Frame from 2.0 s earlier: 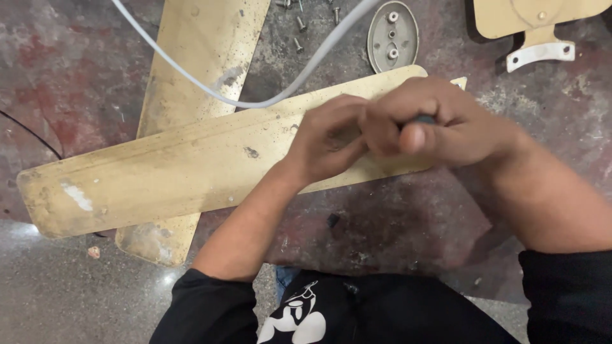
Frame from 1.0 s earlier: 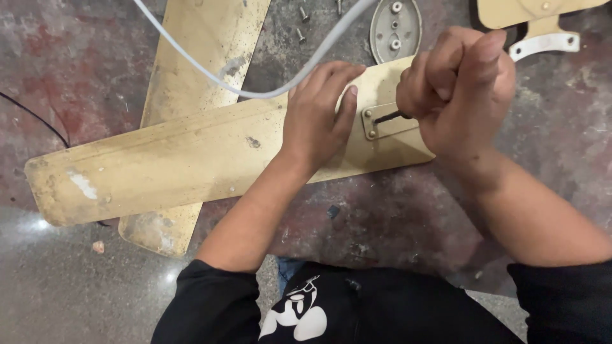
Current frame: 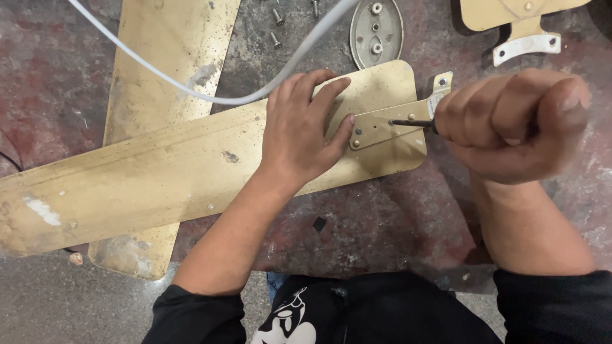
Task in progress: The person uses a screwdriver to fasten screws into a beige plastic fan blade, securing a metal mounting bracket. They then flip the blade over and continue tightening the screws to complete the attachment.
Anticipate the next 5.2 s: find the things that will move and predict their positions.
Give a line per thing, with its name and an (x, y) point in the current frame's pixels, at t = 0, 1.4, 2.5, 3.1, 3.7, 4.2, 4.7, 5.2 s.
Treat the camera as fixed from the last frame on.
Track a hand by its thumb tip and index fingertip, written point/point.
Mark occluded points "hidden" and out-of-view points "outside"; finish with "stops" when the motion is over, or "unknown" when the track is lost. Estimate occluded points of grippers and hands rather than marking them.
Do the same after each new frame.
beige fan blade with metal bracket: (220, 161) (220, 161) (220, 161) (220, 161) (221, 173) (221, 160) (225, 168) (224, 117)
dark green screwdriver: (464, 122) (462, 118) (437, 149) (494, 103) (534, 130) (521, 129) stops
left hand: (349, 118)/(342, 82) (352, 119)/(345, 82) (354, 121)/(346, 83) (348, 123)/(344, 90) (350, 119)/(345, 85) (374, 187)/(359, 83) (370, 188)/(357, 117) (355, 22)/(332, 25)
right hand: (579, 88)/(522, 142) (607, 101)/(518, 116) (440, 169)/(429, 160) (496, 146)/(536, 109) (562, 119)/(580, 96) (550, 102)/(568, 80) (549, 107)/(561, 88) (546, 100)/(560, 80)

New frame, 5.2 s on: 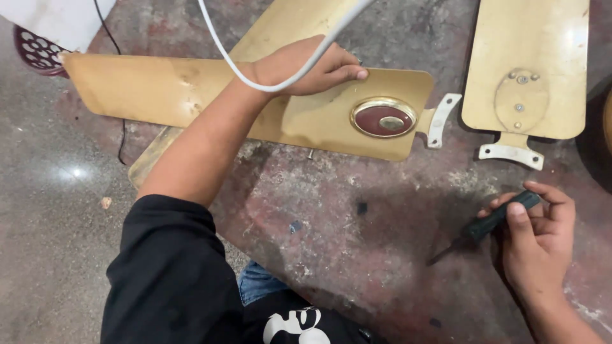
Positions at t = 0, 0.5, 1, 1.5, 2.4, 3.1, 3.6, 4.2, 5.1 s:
beige fan blade with metal bracket: (263, 103) (276, 108) (363, 82) (535, 70) hidden (511, 68) stops
dark green screwdriver: (486, 225) (489, 227) (506, 250) (524, 275) (535, 236) (497, 233) (501, 241) (497, 243) (500, 239)
silver bolt: hidden hidden hidden hidden hidden (302, 147) (302, 147) (368, 154) (378, 150)
left hand: (365, 73)/(357, 77) (361, 120)/(376, 111) (440, 202)/(495, 212) (474, 129)/(519, 155) unknown
right hand: (514, 206)/(530, 194) (519, 210)/(529, 192) (574, 227)/(508, 206) (559, 211)/(539, 183) (574, 187)/(589, 162) (513, 189)/(521, 179) (519, 194)/(524, 180) (513, 193)/(518, 180) (513, 190)/(514, 184)

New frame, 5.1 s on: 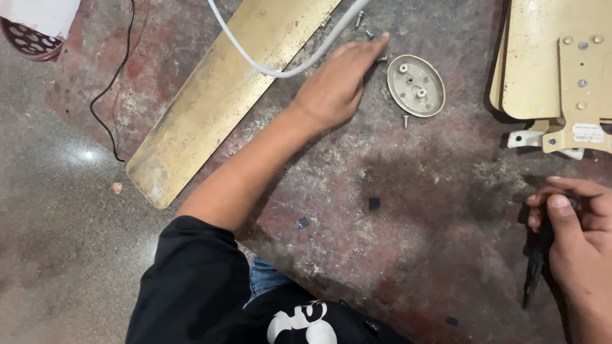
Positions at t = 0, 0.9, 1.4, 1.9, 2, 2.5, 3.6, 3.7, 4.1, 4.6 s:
left hand: (355, 77)/(384, 37) (342, 9)/(340, 8) (370, 15)/(374, 13) (407, 37)/(411, 21) (403, 92)/(404, 76) (382, 147)/(388, 137) unknown
right hand: (555, 197)/(556, 190) (548, 201)/(539, 197) (545, 201)/(537, 197) (547, 203)/(539, 199) stops

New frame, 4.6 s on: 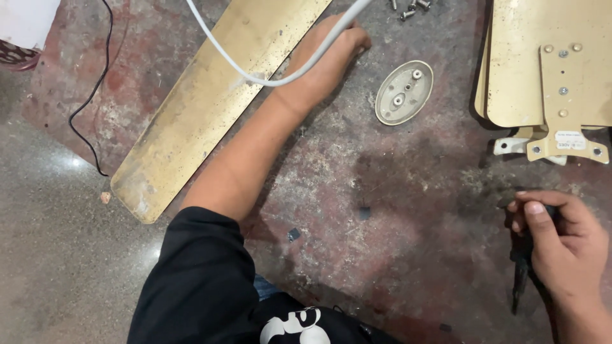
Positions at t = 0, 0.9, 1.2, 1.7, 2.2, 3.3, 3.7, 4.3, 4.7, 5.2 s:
beige fan blade with metal bracket: (220, 81) (220, 81) (220, 81) (220, 81) (220, 81) (228, 91) (254, 100) (279, 133) (267, 171) (284, 173)
dark green screwdriver: (522, 254) (503, 220) stops
left hand: (359, 53)/(362, 44) (432, 182)/(436, 166) (424, 171)/(430, 155) (328, 13)/outside (327, 5)/outside outside outside (404, 26)/(374, 51) (396, 95)/(369, 105) (369, 234)/(373, 244)
right hand: (528, 204)/(521, 201) (448, 180)/(443, 169) (455, 179)/(452, 168) (471, 147)/(454, 125) (409, 122)/(409, 89) (407, 125)/(408, 103) (408, 124)/(410, 114) (405, 132)/(421, 105) (407, 141)/(413, 117) (411, 149)/(418, 123)

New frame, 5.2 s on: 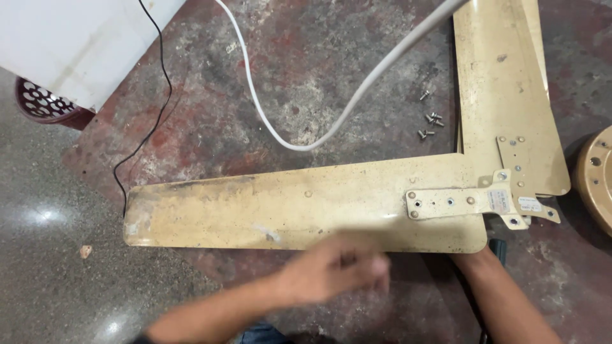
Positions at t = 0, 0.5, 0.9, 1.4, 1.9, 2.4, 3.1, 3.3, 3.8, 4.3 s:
beige fan blade with metal bracket: (311, 207) (306, 195) (311, 167) (307, 165) (301, 153) (290, 156) (284, 151) (286, 148) (289, 143) (291, 143)
left hand: (385, 260)/(384, 278) (338, 209)/(338, 194) (335, 188)/(344, 176) (388, 193)/(406, 179) (386, 179)/(406, 171) (385, 176)/(405, 170) (380, 168)/(402, 161) (380, 167)/(403, 160) (382, 168)/(406, 162) (385, 170)/(409, 165)
right hand: (411, 204)/(416, 183) (411, 204)/(417, 182) (414, 207)/(420, 185) (417, 209)/(421, 187) (421, 200)/(427, 173) (421, 196)/(429, 172) (420, 191)/(426, 170) (419, 192)/(425, 170) (418, 192)/(422, 170) (418, 193)/(422, 174)

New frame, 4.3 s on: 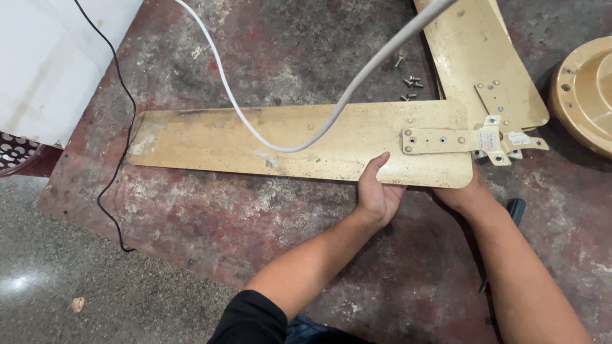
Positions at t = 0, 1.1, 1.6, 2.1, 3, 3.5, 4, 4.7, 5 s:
left hand: (383, 154)/(401, 145) (383, 159)/(401, 150) (382, 163)/(399, 153) (382, 166)/(403, 156) (384, 163)/(414, 150) stops
right hand: (418, 168)/(416, 150) (421, 170)/(419, 152) (425, 173)/(425, 152) (427, 178)/(428, 154) (514, 171)/(503, 161) (478, 155)/(461, 143) (425, 141)/(419, 128) (421, 135)/(424, 121) (417, 139)/(419, 128)

